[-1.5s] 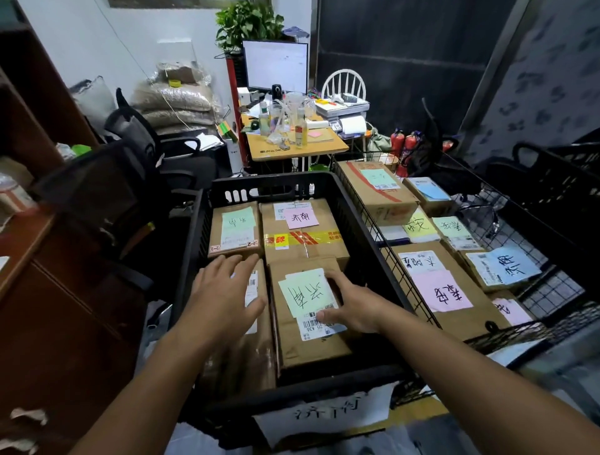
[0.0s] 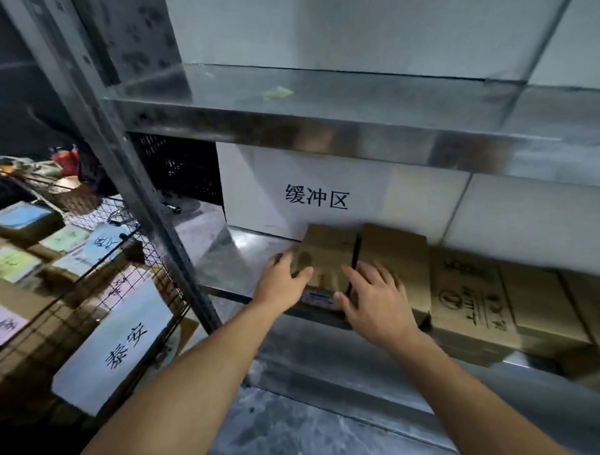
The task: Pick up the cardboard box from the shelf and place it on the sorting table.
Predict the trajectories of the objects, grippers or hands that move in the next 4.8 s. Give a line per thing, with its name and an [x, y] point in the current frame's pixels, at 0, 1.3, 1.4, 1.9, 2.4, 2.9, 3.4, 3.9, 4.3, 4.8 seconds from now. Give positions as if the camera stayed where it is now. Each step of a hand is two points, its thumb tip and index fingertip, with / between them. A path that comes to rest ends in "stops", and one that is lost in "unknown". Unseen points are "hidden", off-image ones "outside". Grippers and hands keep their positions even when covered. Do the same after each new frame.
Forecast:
small cardboard box with pink note: [324, 263] [133, 304] [87, 340] outside hidden hidden outside outside outside hidden
left hand: [311, 267]/[298, 245] [130, 312]/[124, 287] [101, 342]/[88, 310] outside unknown
right hand: [336, 296]/[345, 271] [199, 295]/[198, 277] [170, 309]/[173, 301] [8, 399]/[35, 326] outside outside outside outside outside outside

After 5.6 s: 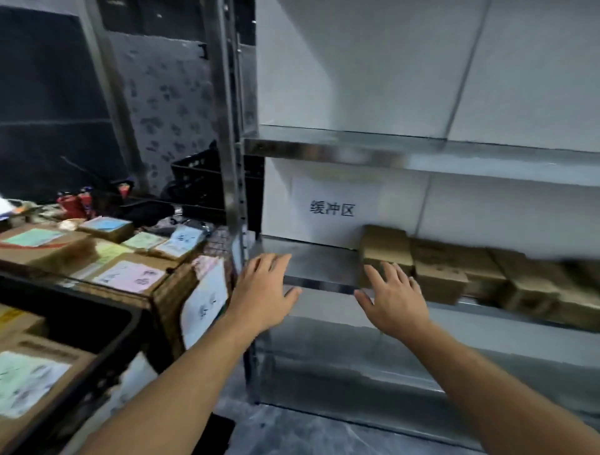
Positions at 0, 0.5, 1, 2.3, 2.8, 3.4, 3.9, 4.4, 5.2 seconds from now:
plain cardboard box with pale green note: [386, 253] [386, 253] [386, 253] [379, 240] [387, 234] [355, 250] [268, 248] [88, 249] outside
left hand: [299, 283]/[287, 250] [389, 279]/[380, 252] [383, 251]/[375, 235] [374, 238]/[359, 232] [369, 244]/[368, 232] [376, 265]/[345, 242] [280, 267]/[253, 245] [44, 292]/outside outside
right hand: [357, 289]/[368, 264] [431, 288]/[434, 270] [407, 257]/[412, 246] [411, 246]/[405, 236] [423, 237]/[421, 226] [397, 248]/[386, 240] [307, 250]/[303, 229] [137, 239]/[133, 218] outside

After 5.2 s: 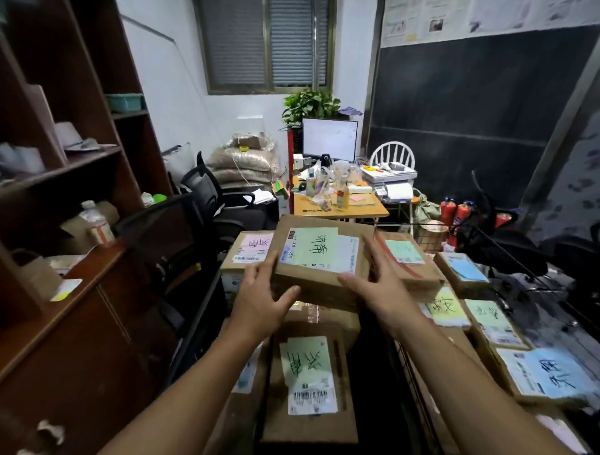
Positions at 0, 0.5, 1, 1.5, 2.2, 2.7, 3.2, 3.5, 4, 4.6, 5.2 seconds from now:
plain cardboard box with pale green note: [322, 261] [310, 250] [323, 258] stops
left hand: [295, 284]/[273, 246] [285, 269]/[274, 238] [287, 274]/[278, 250] [270, 274]/[269, 242] outside/[539, 398] unknown
right hand: [337, 272]/[362, 233] [330, 249]/[340, 227] [317, 262]/[320, 245] [315, 269]/[326, 251] outside unknown

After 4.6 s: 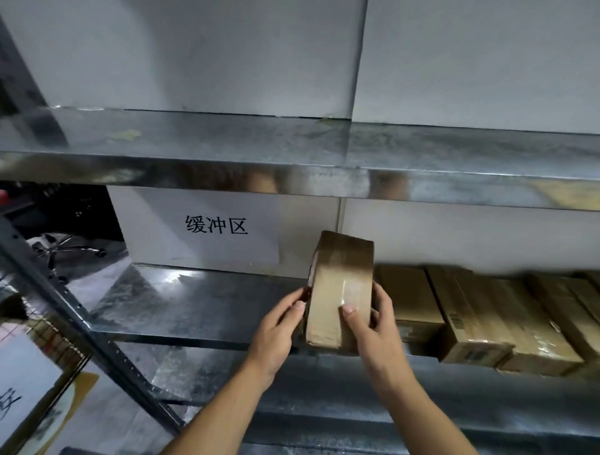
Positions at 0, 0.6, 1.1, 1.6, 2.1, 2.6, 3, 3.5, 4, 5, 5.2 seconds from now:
printed cardboard box with green note: [339, 292] [304, 322] [230, 377] outside outside hidden hidden hidden hidden hidden hidden
left hand: [303, 303]/[308, 287] [283, 351]/[261, 319] [217, 416]/[187, 384] outside outside unknown
right hand: [343, 305]/[365, 277] [353, 329]/[351, 308] [254, 376]/[280, 330] [12, 392]/[55, 335] outside unknown

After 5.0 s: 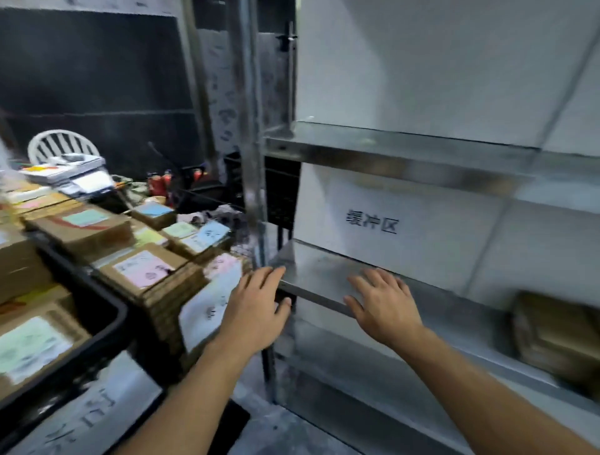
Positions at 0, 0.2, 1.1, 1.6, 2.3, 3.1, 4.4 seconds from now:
small cardboard box with blue note: [553, 333] [553, 333] [553, 333] [565, 334] outside outside [284, 353]
left hand: [287, 296]/[280, 264] [387, 310]/[380, 274] [579, 339]/[562, 313] [573, 337]/[545, 307] outside/[593, 286] outside [280, 390]/[244, 361]
right hand: [346, 295]/[350, 278] [448, 331]/[451, 314] outside outside outside outside [314, 372]/[320, 336]

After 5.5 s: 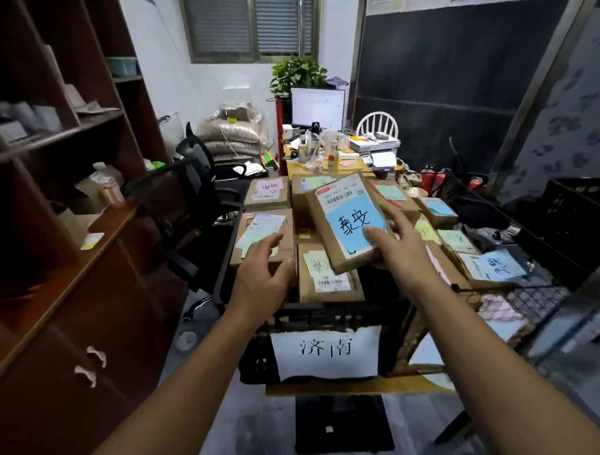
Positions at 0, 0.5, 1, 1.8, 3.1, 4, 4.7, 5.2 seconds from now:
small cardboard box with blue note: [350, 221] [325, 210] [324, 220] [320, 216] [326, 226] [366, 196] [451, 184] [420, 191]
left hand: [289, 257]/[280, 233] [289, 226]/[282, 212] [294, 227]/[285, 219] [291, 230]/[287, 220] [293, 231]/[285, 216] [348, 194]/[338, 159] [408, 194]/[399, 180] [405, 206]/[398, 190]
right hand: [365, 228]/[376, 204] [337, 204]/[333, 188] [332, 210]/[320, 198] [314, 218]/[308, 198] [328, 215]/[326, 202] [379, 213]/[396, 181] [465, 187]/[473, 172] [433, 188]/[433, 181]

